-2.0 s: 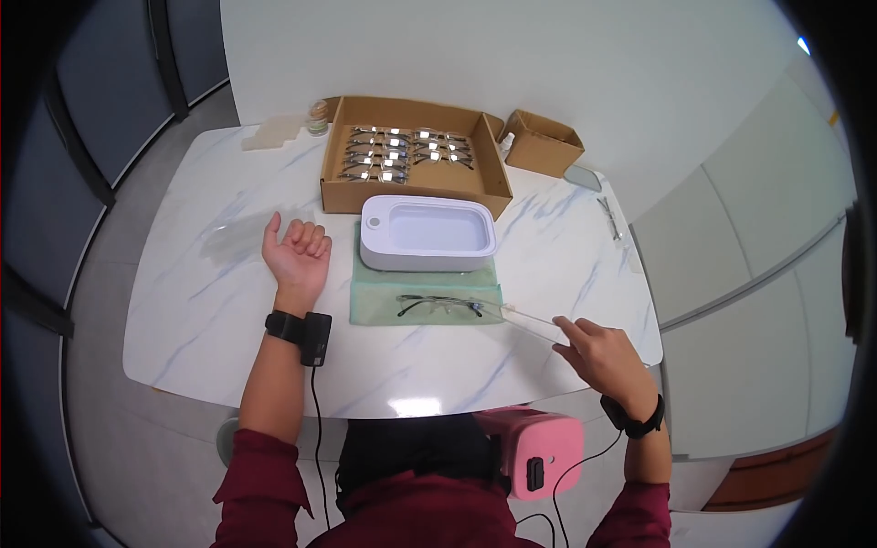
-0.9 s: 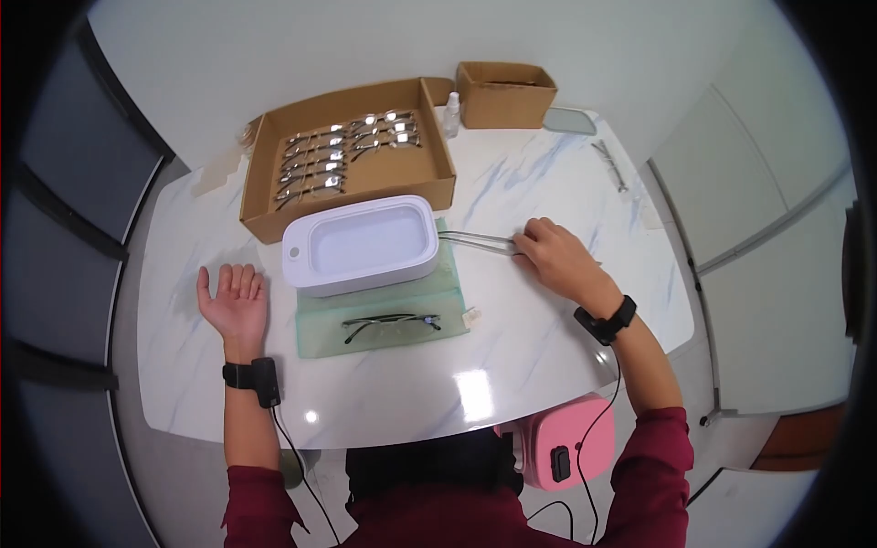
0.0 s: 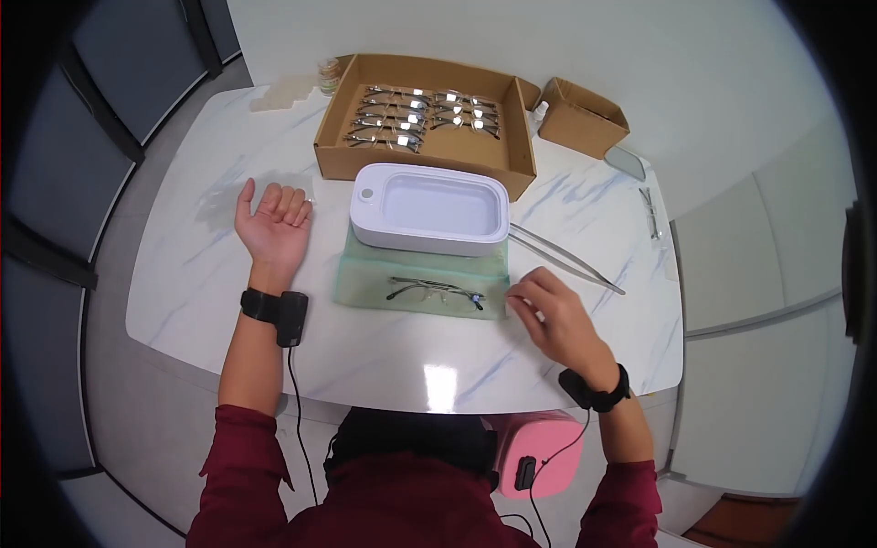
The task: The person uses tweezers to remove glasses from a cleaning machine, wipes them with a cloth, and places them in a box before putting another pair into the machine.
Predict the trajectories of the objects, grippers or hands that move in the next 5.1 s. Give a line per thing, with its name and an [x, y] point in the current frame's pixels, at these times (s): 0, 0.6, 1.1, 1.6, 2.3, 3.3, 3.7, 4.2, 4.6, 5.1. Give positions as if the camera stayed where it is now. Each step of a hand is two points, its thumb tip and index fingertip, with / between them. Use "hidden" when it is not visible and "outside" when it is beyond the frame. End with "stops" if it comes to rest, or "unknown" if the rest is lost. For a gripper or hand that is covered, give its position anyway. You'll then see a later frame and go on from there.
eyeglasses with black temples: [436, 292] [436, 292] [429, 290] [444, 291] [450, 290] [435, 211] [428, 177] [517, 150] [464, 190] [417, 230]
left hand: [251, 177]/[266, 212] [259, 180]/[271, 211] [255, 179]/[270, 212] [256, 177]/[270, 211] [255, 177]/[269, 211] [379, 198]/[380, 195] [412, 166]/[405, 161] [364, 173]/[379, 169] [409, 171]/[411, 158] [369, 224]/[341, 222]
right hand: [516, 302]/[516, 295] [438, 297]/[434, 288] [435, 294]/[434, 289] [453, 290]/[457, 290] [456, 301]/[458, 297] [446, 212]/[438, 214] [453, 176]/[450, 177] [542, 144]/[528, 143] [488, 184]/[478, 187] [475, 234]/[468, 230]

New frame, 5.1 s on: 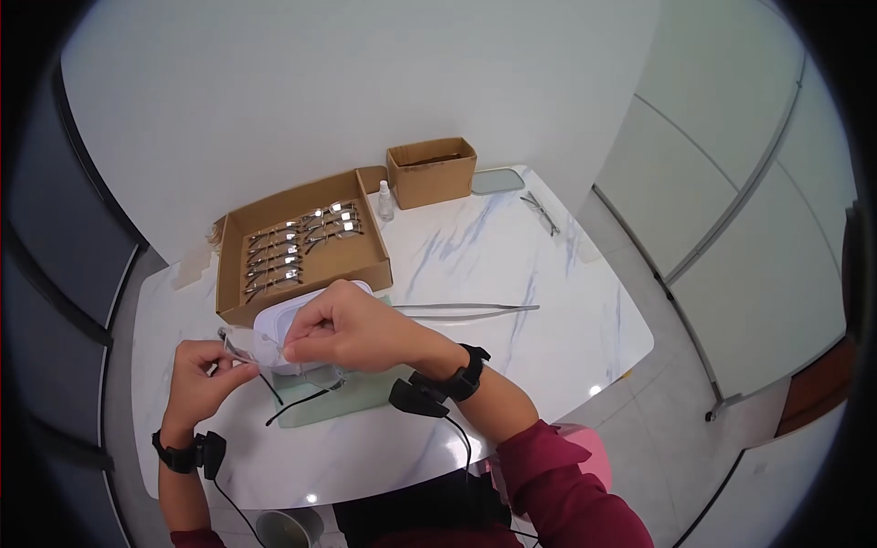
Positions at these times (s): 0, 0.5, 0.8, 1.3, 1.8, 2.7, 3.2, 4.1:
eyeglasses with black temples: [281, 362] [288, 404] [332, 440] [356, 446] [344, 451] [346, 444] [345, 447] [312, 412]
left hand: [251, 369]/[232, 375] [222, 396]/[212, 370] [188, 361]/[206, 354] [197, 356]/[217, 353] [197, 356]/[216, 351] [194, 355]/[214, 352] [195, 354]/[216, 358] [263, 398]/[271, 399]
right hand: [292, 358]/[295, 353] [300, 412]/[298, 404] [364, 450]/[363, 450] [385, 457]/[368, 449] [373, 452]/[351, 447] [368, 384]/[366, 377] [363, 402]/[369, 397] [372, 365]/[379, 372]

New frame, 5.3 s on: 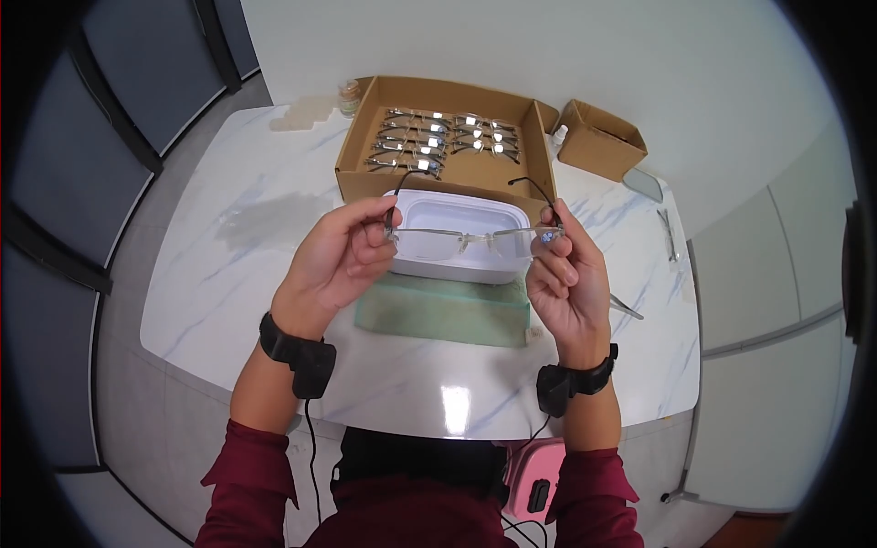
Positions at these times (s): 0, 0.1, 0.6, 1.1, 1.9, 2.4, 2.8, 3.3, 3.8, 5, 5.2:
eyeglasses with black temples: [474, 240] [476, 231] [458, 232] [455, 231] [461, 229] [464, 229] [472, 213] [454, 243] [451, 242] [454, 248] [456, 275]
left hand: [382, 198]/[390, 220] [380, 189]/[389, 210] [375, 180]/[380, 207] [376, 181]/[381, 211] [378, 178]/[381, 207] [376, 179]/[380, 205] [376, 164]/[389, 183] [397, 234]/[401, 232] [404, 248]/[406, 242] [373, 203]/[395, 219] [387, 225]/[406, 242]
right hand: [563, 208]/[551, 217] [564, 198]/[552, 208] [549, 195]/[540, 209] [546, 196]/[538, 213] [552, 192]/[543, 208] [554, 193]/[545, 207] [563, 188]/[553, 198] [509, 225]/[508, 233] [492, 246]/[493, 236] [499, 259]/[489, 260] [497, 275]/[490, 276]

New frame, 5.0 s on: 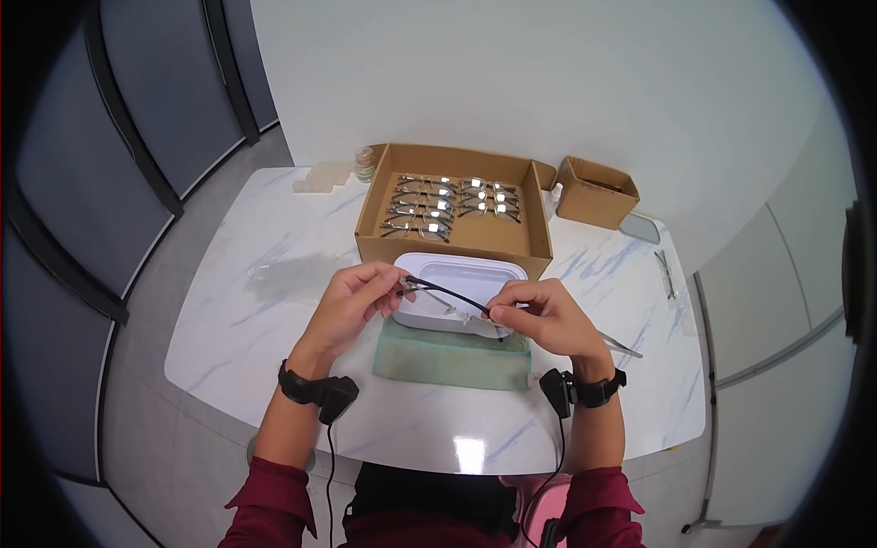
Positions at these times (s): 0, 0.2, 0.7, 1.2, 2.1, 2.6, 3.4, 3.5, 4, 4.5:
eyeglasses with black temples: [456, 307] [458, 329] [466, 352] [480, 324] [450, 314] [450, 318] [454, 328] stops
left hand: [390, 270]/[409, 282] [402, 287]/[418, 301] [429, 341]/[429, 340] [440, 337]/[441, 333] [382, 275]/[395, 275] [380, 280]/[391, 281] [376, 291]/[387, 289] [377, 292]/[388, 290] [375, 298]/[381, 299] [377, 299]/[386, 304]
right hand: [496, 314]/[487, 315] [495, 327]/[489, 329] [499, 348]/[494, 348] [524, 296]/[525, 301] [512, 280]/[514, 290] [517, 278]/[517, 288] [531, 283]/[529, 287] [530, 277]/[526, 283] [512, 268]/[505, 278] [512, 270]/[505, 277]

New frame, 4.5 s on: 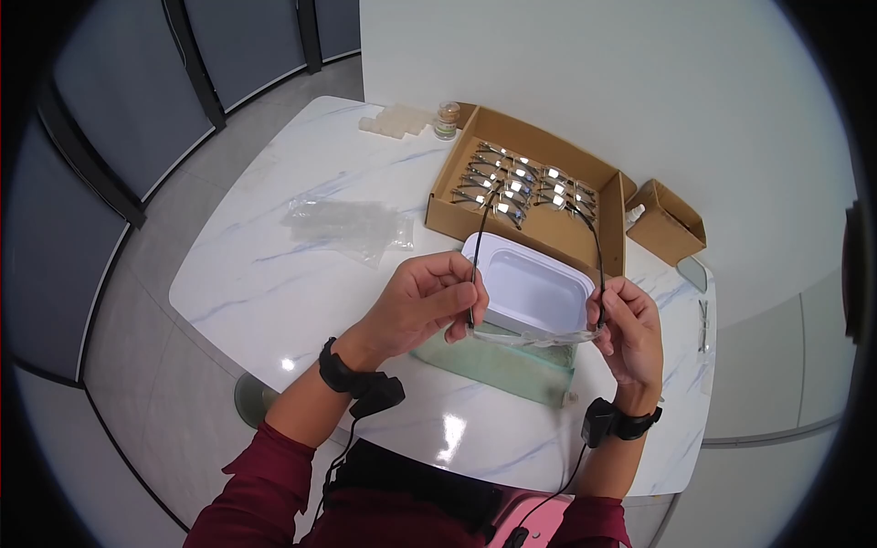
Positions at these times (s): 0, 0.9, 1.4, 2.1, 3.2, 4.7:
eyeglasses with black temples: [536, 336] [500, 311] [574, 342] [592, 386] [597, 433] [582, 433]
left hand: [469, 287]/[473, 294] [476, 279]/[472, 289] [547, 290]/[555, 309] [525, 376]/[546, 361] [553, 357]/[571, 351] [547, 356]/[566, 350]
right hand: [607, 291]/[597, 295] [572, 307]/[573, 287] [549, 356]/[603, 322] [597, 361]/[596, 331] [592, 392]/[580, 360] [569, 407]/[571, 362]

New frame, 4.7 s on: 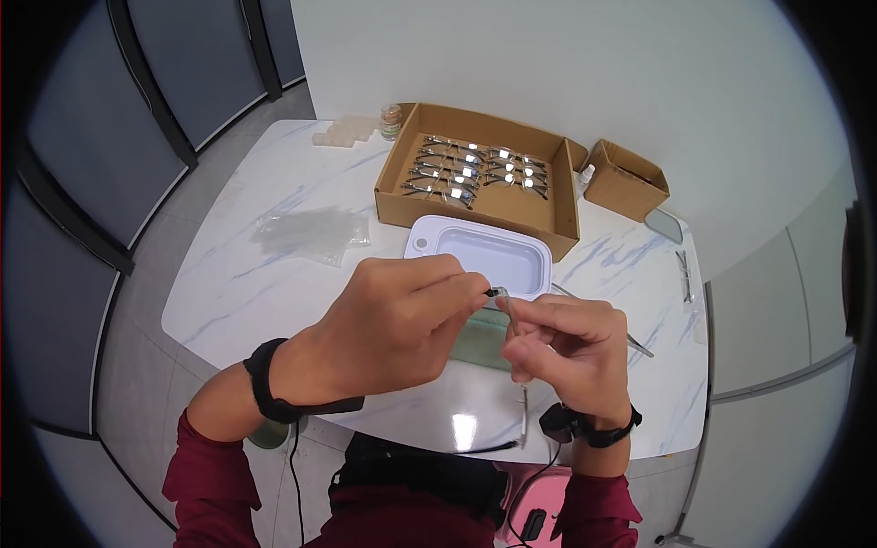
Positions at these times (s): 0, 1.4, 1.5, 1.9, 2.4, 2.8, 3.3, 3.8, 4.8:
eyeglasses with black temples: [521, 377] [562, 363] [560, 363] [557, 366] [558, 357] [559, 357] [545, 336] [563, 315] [607, 287]
left hand: [467, 302]/[479, 292] [480, 315]/[497, 309] [481, 313]/[493, 311] [484, 311]/[494, 313] [473, 320]/[485, 315] [482, 319]/[486, 326] [486, 327]/[484, 340] [515, 349]/[512, 365] [575, 337]/[571, 360]
right hand: [502, 352]/[498, 308] [532, 307]/[505, 313] [531, 309]/[505, 311] [532, 310]/[503, 311] [532, 298]/[508, 326] [538, 298]/[510, 322] [552, 316]/[498, 285] [542, 362]/[532, 307] [594, 341]/[581, 298]

